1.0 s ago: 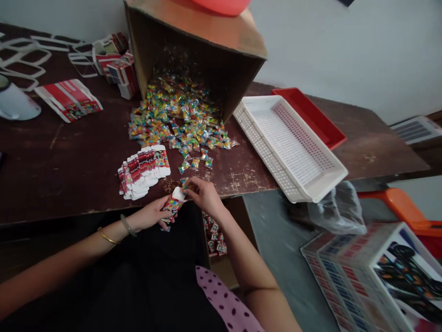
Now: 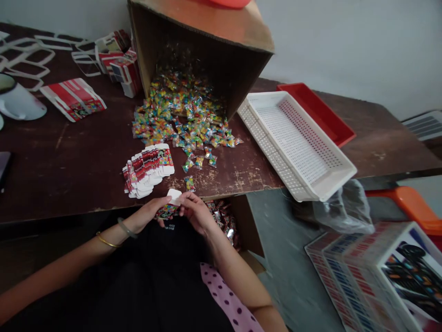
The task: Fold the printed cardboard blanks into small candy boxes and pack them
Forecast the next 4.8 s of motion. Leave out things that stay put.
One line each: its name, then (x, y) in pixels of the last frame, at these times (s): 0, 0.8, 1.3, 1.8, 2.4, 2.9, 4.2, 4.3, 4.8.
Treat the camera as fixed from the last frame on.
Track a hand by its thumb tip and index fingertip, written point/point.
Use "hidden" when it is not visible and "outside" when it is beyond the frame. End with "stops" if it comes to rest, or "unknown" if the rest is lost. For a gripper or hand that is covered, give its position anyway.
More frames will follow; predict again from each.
small printed candy box: (170, 207) (166, 213) (213, 232) hidden hidden hidden hidden hidden hidden
small printed candy box: (165, 159) (165, 159) (165, 159) (162, 158) (146, 177) (164, 217) (162, 243) (160, 245) (161, 217)
left hand: (173, 198)/(179, 205) (169, 212)/(177, 205) (180, 207)/(185, 198) (163, 193)/(168, 193) (150, 179)/(162, 176) (174, 221)/(173, 217) (165, 235)/(174, 221) (164, 241)/(174, 221) (153, 217)/(157, 212)
right hand: (180, 200)/(181, 198) (177, 203)/(171, 200) (196, 211)/(196, 214) (169, 167)/(167, 169) (156, 189)/(152, 182) (164, 212)/(168, 214) (167, 230)/(160, 229) (163, 241)/(156, 235) (190, 199)/(184, 192)

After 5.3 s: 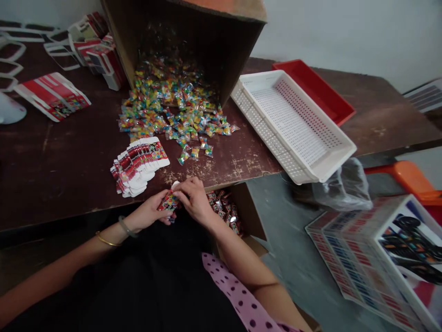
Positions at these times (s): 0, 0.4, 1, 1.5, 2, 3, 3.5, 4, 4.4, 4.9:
small printed candy box: (158, 152) (158, 152) (158, 152) (158, 152) (151, 152) (169, 209) (170, 240) (163, 242) (153, 238) (169, 194)
clear packet of colorful candy: (184, 158) (184, 158) (184, 158) (184, 158) (184, 158) (184, 158) (184, 158) (184, 158) (184, 167) (185, 184)
left hand: (175, 212)/(177, 197) (166, 189)/(177, 205) (169, 196)/(178, 196) (178, 205)/(187, 203) (157, 186)/(162, 184) (179, 205)/(174, 208) (174, 229)/(175, 232) (168, 235)/(176, 214) (156, 238)/(166, 223) (170, 200)/(172, 194)
right hand: (174, 193)/(174, 192) (178, 196)/(172, 191) (172, 191)/(167, 189) (183, 202)/(177, 195) (159, 158)/(150, 148) (175, 201)/(173, 199) (177, 231)/(174, 225) (168, 235)/(160, 229) (174, 179)/(173, 164) (184, 187)/(185, 179)

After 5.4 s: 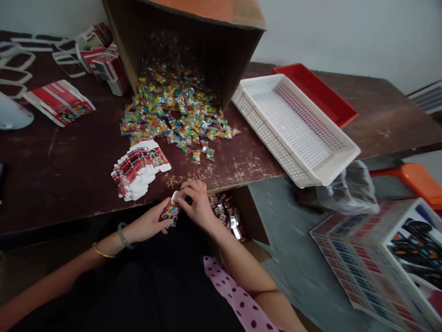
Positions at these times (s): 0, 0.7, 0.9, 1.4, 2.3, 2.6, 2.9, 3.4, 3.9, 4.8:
small printed candy box: (160, 157) (160, 157) (160, 157) (160, 157) (151, 217) (165, 210) (175, 222) (172, 243) (167, 247) (156, 206)
clear packet of colorful candy: (210, 154) (210, 154) (210, 154) (210, 154) (210, 154) (210, 154) (210, 154) (210, 154) (210, 154) (197, 184)
left hand: (176, 220)/(180, 201) (172, 196)/(180, 198) (172, 206)/(181, 200) (171, 200)/(177, 192) (162, 215)/(164, 208) (174, 205)/(169, 197) (173, 215)/(174, 202) (168, 241)/(178, 233) (165, 236)/(181, 221) (154, 206)/(154, 208)
right hand: (175, 198)/(176, 199) (174, 197)/(167, 195) (172, 196)/(169, 193) (191, 196)/(188, 193) (151, 209)/(154, 208) (171, 201)/(171, 204) (181, 209)/(188, 202) (180, 232)/(178, 231) (168, 230)/(162, 232) (195, 197)/(196, 187)

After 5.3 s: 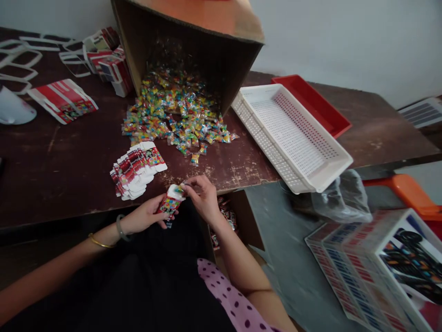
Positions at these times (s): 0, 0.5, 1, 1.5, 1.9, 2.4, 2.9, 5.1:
small printed candy box: (156, 157) (156, 157) (156, 157) (156, 157) (153, 158) (157, 191) (162, 203) (143, 235)
left hand: (172, 215)/(177, 199) (168, 190)/(177, 200) (171, 194)/(179, 195) (164, 193)/(171, 192) (151, 184)/(162, 186) (166, 206)/(165, 209) (174, 212)/(168, 215) (138, 234)/(147, 231)
right hand: (185, 184)/(186, 185) (180, 198)/(177, 190) (176, 192)/(170, 189) (189, 199)/(186, 196) (162, 176)/(158, 174) (162, 194)/(162, 183) (165, 206)/(164, 207) (187, 181)/(187, 168)

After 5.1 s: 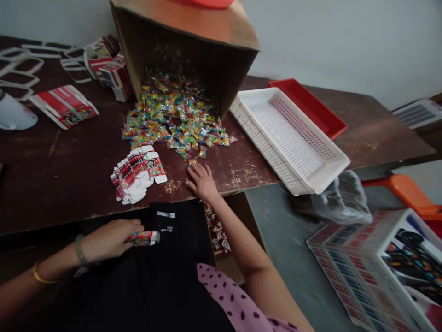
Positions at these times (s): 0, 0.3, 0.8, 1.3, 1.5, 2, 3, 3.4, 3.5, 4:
small printed candy box: (144, 239) (157, 199) (159, 209) (161, 210) (164, 205) (163, 210) (169, 213) (161, 216) (160, 216) (165, 213)
clear packet of colorful candy: (192, 164) (194, 197) hidden hidden hidden hidden hidden hidden hidden hidden
left hand: (138, 238)/(147, 235) (163, 206)/(165, 197) (160, 194)/(170, 210) (164, 201)/(170, 206) (166, 200)/(171, 204) (166, 197)/(173, 202) (174, 214)/(182, 206) (168, 214)/(176, 209) (169, 213)/(178, 208) (174, 212)/(184, 205)
right hand: (186, 184)/(187, 171) (190, 200)/(186, 195) (169, 198)/(165, 196) (170, 201)/(166, 194) (168, 202)/(164, 194) (170, 202)/(163, 194) (178, 204)/(174, 201) (171, 211)/(165, 204) (171, 213)/(165, 203) (175, 210)/(171, 202)

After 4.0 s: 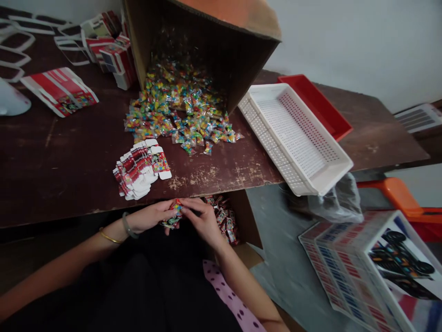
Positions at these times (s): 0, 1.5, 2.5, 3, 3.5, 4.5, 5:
small printed candy box: hidden (163, 217) (170, 253) (170, 249) (150, 220) (171, 208) (168, 204)
clear packet of colorful candy: (208, 148) (208, 148) (208, 148) (208, 148) (200, 179) hidden hidden
left hand: (181, 212)/(190, 204) (176, 224)/(172, 219) (175, 235)/(183, 229) (174, 244)/(182, 222) (160, 220)/(165, 213) (170, 198)/(179, 202) (169, 196)/(180, 199)
right hand: (181, 210)/(176, 202) (169, 214)/(170, 214) (174, 235)/(168, 239) (178, 238)/(169, 231) (194, 196)/(197, 180) (186, 197)/(180, 190) (181, 202)/(177, 196)

